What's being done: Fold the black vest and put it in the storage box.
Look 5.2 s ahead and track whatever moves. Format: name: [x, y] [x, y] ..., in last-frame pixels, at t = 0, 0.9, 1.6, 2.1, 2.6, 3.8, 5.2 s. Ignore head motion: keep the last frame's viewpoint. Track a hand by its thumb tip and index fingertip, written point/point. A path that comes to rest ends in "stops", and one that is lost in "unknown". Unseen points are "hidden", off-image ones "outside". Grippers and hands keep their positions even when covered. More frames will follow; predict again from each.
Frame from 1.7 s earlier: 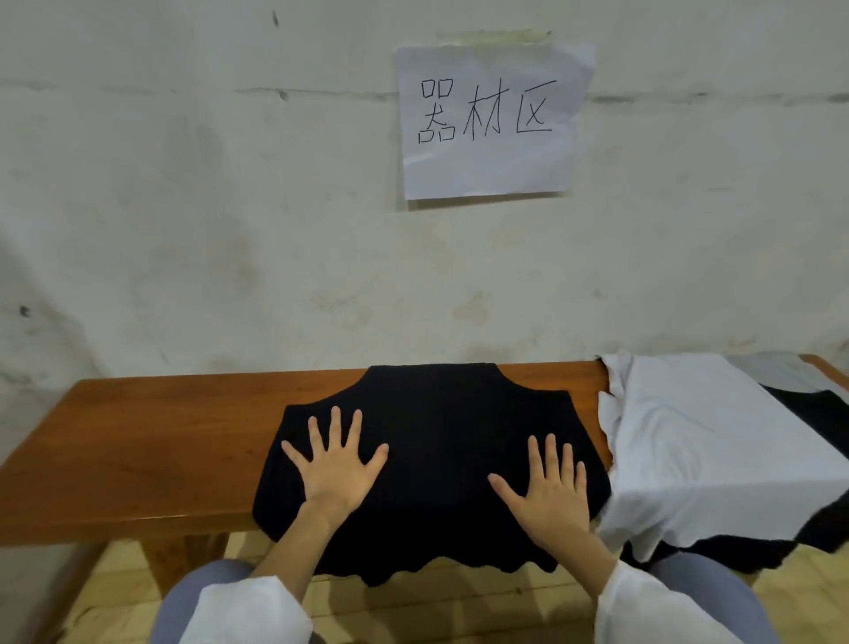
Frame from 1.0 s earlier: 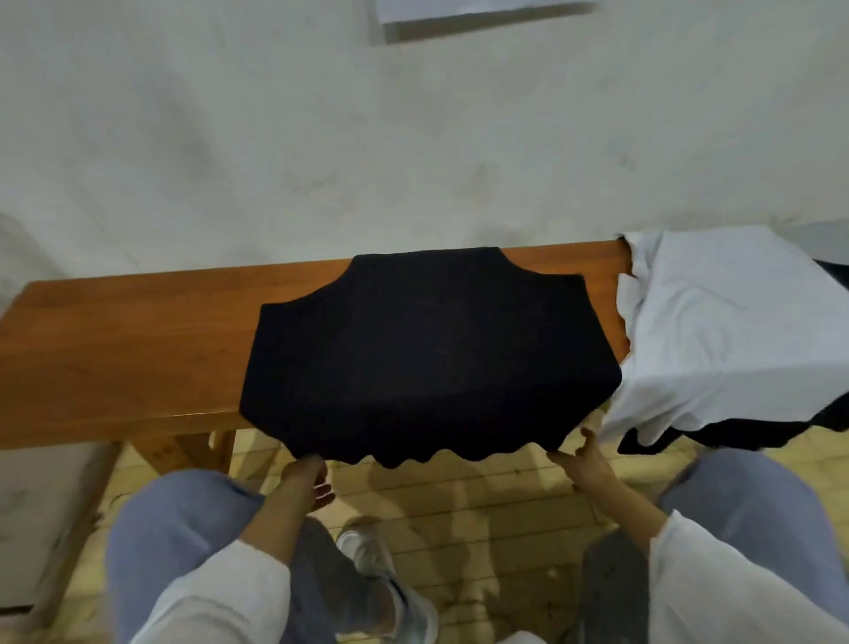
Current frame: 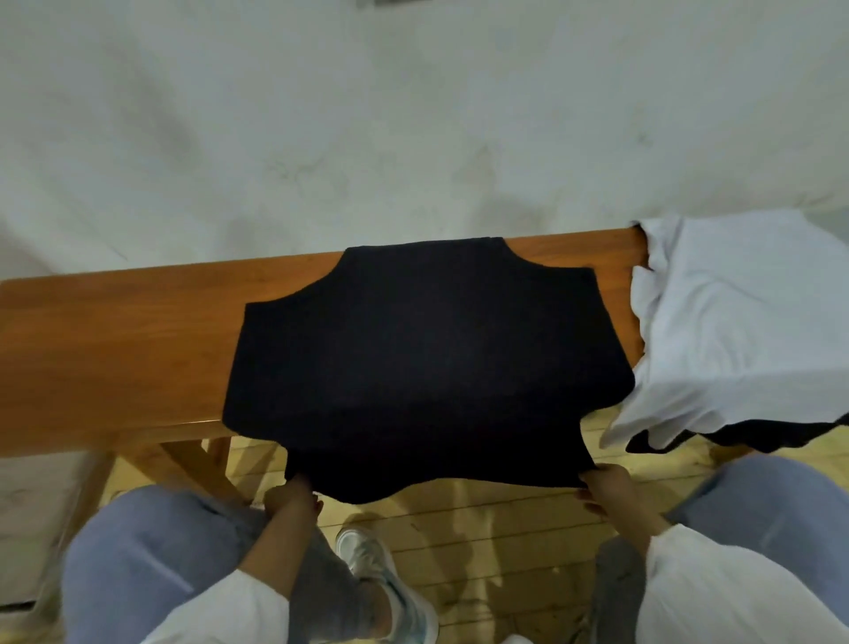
black vest: [431, 369] [428, 377] [431, 348] [436, 346] [433, 343] [431, 359] [414, 335]
left hand: [306, 479]/[310, 476] [201, 406]/[211, 393] [228, 298]/[238, 310] [261, 286]/[242, 279] [325, 334]/[303, 311] [265, 442]/[289, 429] [181, 269]/[198, 253]
right hand: [584, 477]/[576, 480] [651, 362]/[647, 345] [618, 272]/[614, 285] [603, 253]/[615, 256] [525, 328]/[539, 297] [573, 392]/[566, 384] [622, 205]/[604, 223]

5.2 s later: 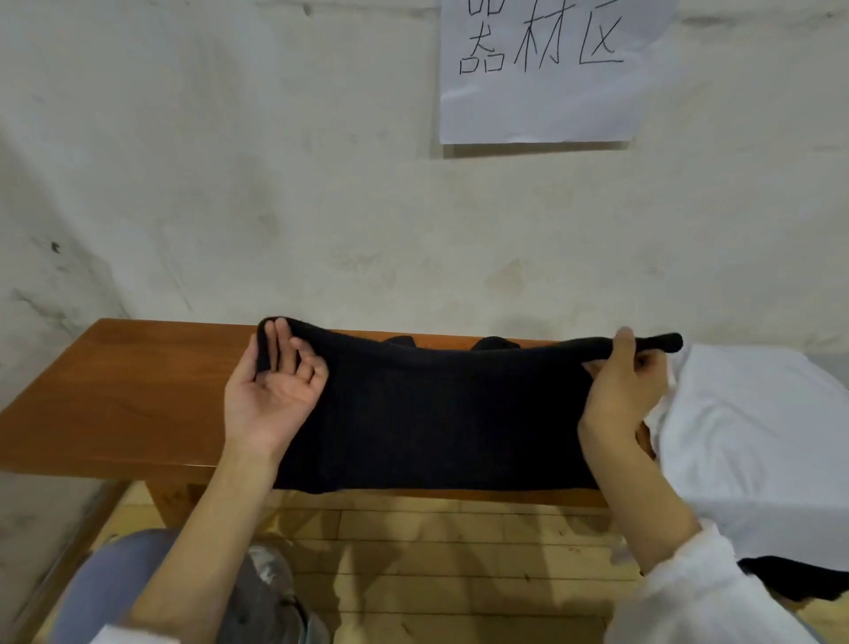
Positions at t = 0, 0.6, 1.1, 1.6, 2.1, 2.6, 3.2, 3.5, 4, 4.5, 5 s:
black vest: [444, 414] [444, 406] [468, 426] [469, 434] [465, 441] [466, 457] [480, 476] [479, 375] [461, 412] [468, 424] [468, 430]
left hand: [268, 333]/[284, 322] [438, 380]/[428, 347] [464, 411]/[464, 371] [462, 418]/[461, 377] [461, 448]/[446, 388] [436, 479]/[441, 421] [422, 454]/[433, 453] [416, 270]/[426, 263] [380, 514]/[418, 478] [395, 385]/[395, 361] [400, 366]/[392, 365]
right hand: [631, 329]/[615, 341] [477, 382]/[518, 358] [495, 399]/[530, 374] [490, 424]/[503, 375] [489, 447]/[503, 392] [496, 486]/[506, 425] [537, 440]/[527, 423] [565, 267]/[557, 258] [529, 512]/[512, 481] [540, 387]/[538, 383] [490, 368]/[494, 353]

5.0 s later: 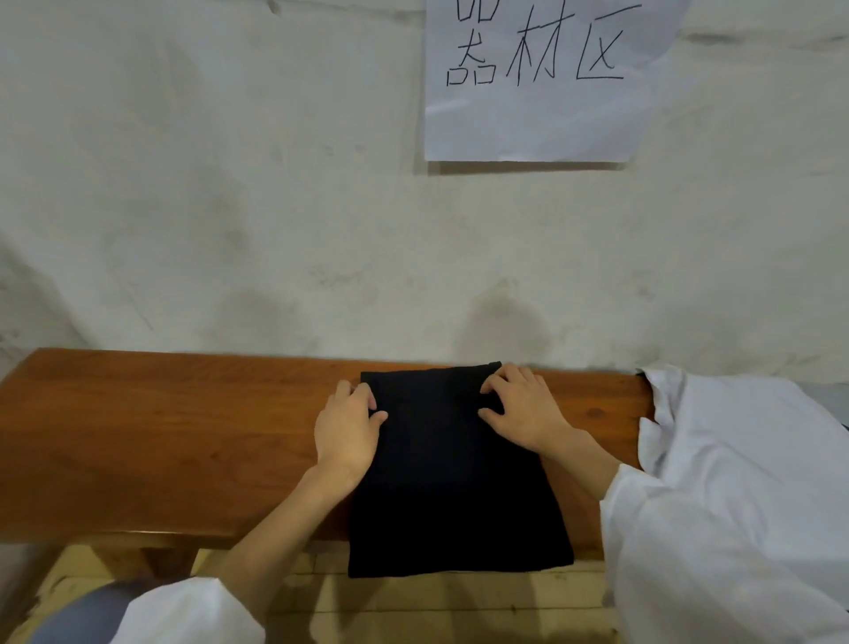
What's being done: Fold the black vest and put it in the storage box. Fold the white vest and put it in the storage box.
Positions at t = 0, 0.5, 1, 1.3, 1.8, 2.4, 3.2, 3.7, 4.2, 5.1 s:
black vest: [454, 475] [453, 457] [446, 452] [444, 452] [447, 457] [540, 506] outside outside outside outside
left hand: [380, 405]/[371, 404] [362, 359]/[366, 345] [432, 425]/[411, 387] [423, 423]/[407, 391] [393, 467]/[370, 478] [481, 463]/[502, 435] outside outside outside outside
right hand: [478, 405]/[481, 387] [500, 350]/[506, 347] [446, 425]/[465, 383] [446, 426]/[466, 391] [507, 466]/[527, 481] [617, 501]/[592, 455] outside outside outside outside

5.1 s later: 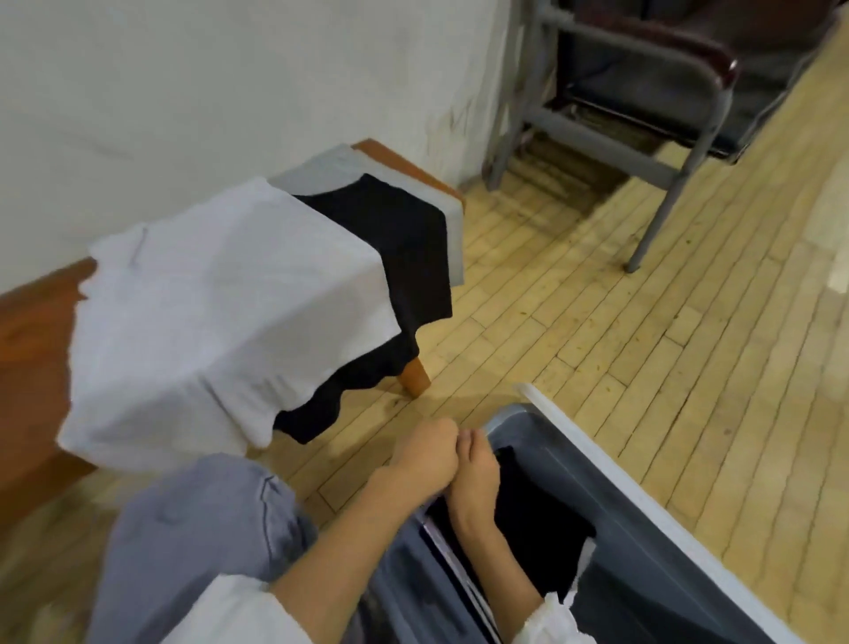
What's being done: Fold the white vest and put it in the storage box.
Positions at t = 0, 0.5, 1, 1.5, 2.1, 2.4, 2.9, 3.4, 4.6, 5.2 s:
white vest: [219, 319] [219, 319] [242, 300] [92, 394] [87, 415] [133, 379] [136, 358] [88, 431] outside outside
black vest: [398, 252] [398, 252] [390, 233] [237, 319] [286, 314] [318, 285] [238, 295] stops
gray vest: [345, 170] [345, 170] [308, 167] [129, 236] [210, 221] [223, 190] [176, 176] stops
left hand: [452, 438]/[450, 458] [92, 345]/[84, 311] [102, 396]/[47, 341] outside [169, 327]/[161, 304] [235, 273]/[198, 243] [205, 275]/[233, 238] [13, 361]/outside outside outside
right hand: [464, 431]/[450, 449] [98, 334]/[104, 325] [45, 379]/[37, 333] outside [214, 286]/[225, 262] [254, 250]/[254, 223] [249, 260]/[255, 217] [241, 245]/[254, 221] [212, 250]/[225, 216] outside

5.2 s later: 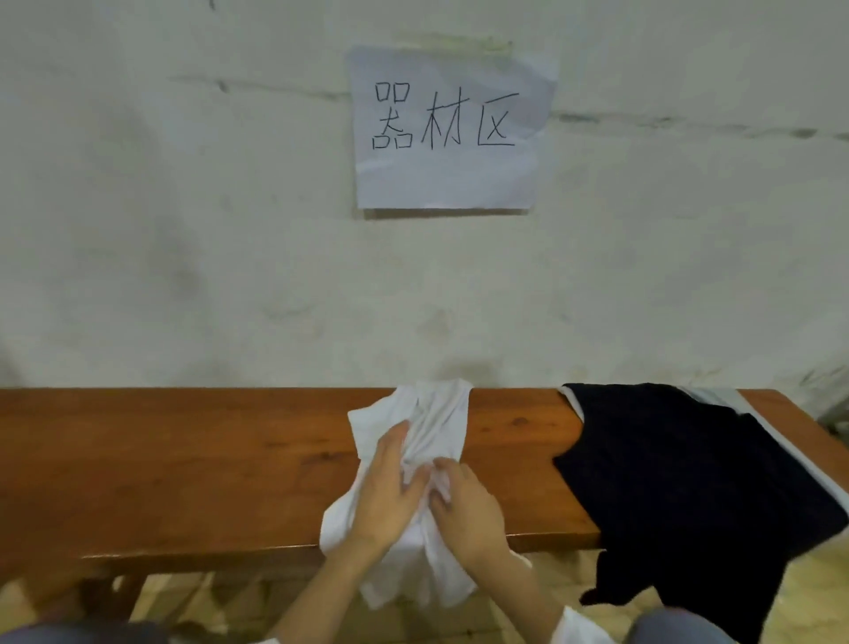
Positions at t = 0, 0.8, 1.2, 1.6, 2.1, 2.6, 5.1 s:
white vest: [409, 489] [351, 502] [377, 502] [385, 494] [378, 492] [376, 492] [399, 486]
left hand: [432, 458]/[412, 415] [326, 501]/[334, 468] [322, 463]/[320, 438] [341, 458]/[317, 422] [322, 455]/[311, 416] [321, 467]/[311, 423] [281, 609]/[256, 609]
right hand: [429, 478]/[433, 451] [433, 508]/[422, 466] [435, 478]/[442, 452] [451, 462]/[457, 443] [490, 426]/[505, 412] [464, 415]/[487, 396] [488, 598]/[497, 595]

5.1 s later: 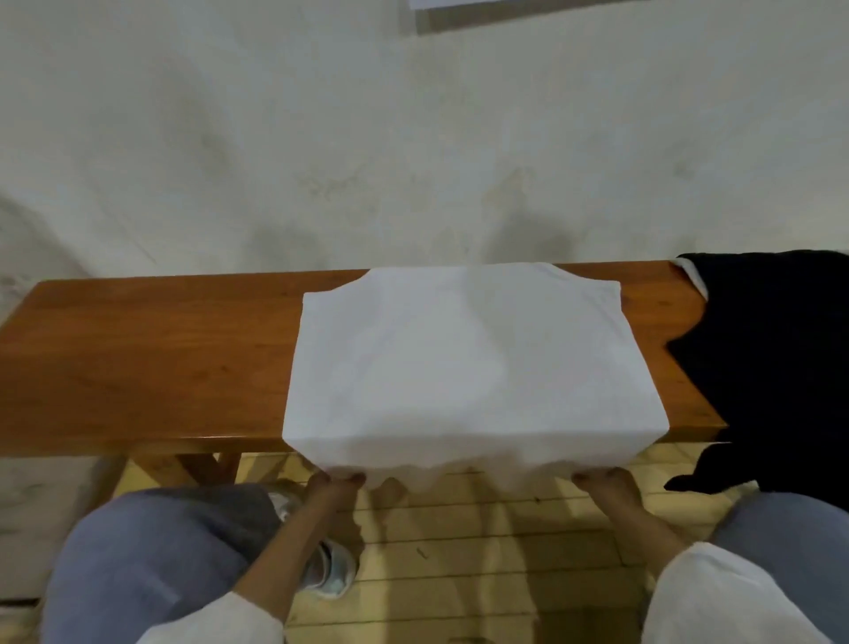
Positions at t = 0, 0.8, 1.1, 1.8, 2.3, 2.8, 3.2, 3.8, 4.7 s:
white vest: [471, 374] [475, 415] [481, 412] [486, 396] [469, 356] [472, 356] [468, 361] [474, 363] [488, 417]
left hand: [364, 480]/[341, 478] [332, 513]/[326, 509] [268, 367]/[281, 368] [278, 339]/[280, 343] [303, 271]/[300, 281] [305, 322]/[290, 315] [295, 410]/[289, 430] [303, 426]/[311, 430] [215, 421]/[215, 420]
right hand: [570, 482]/[580, 480] [633, 494]/[640, 505] [730, 377]/[703, 360] [707, 347]/[704, 343] [636, 265]/[633, 291] [621, 308]/[628, 296] [643, 406]/[651, 428] [618, 430]/[609, 444] [790, 398]/[747, 403]

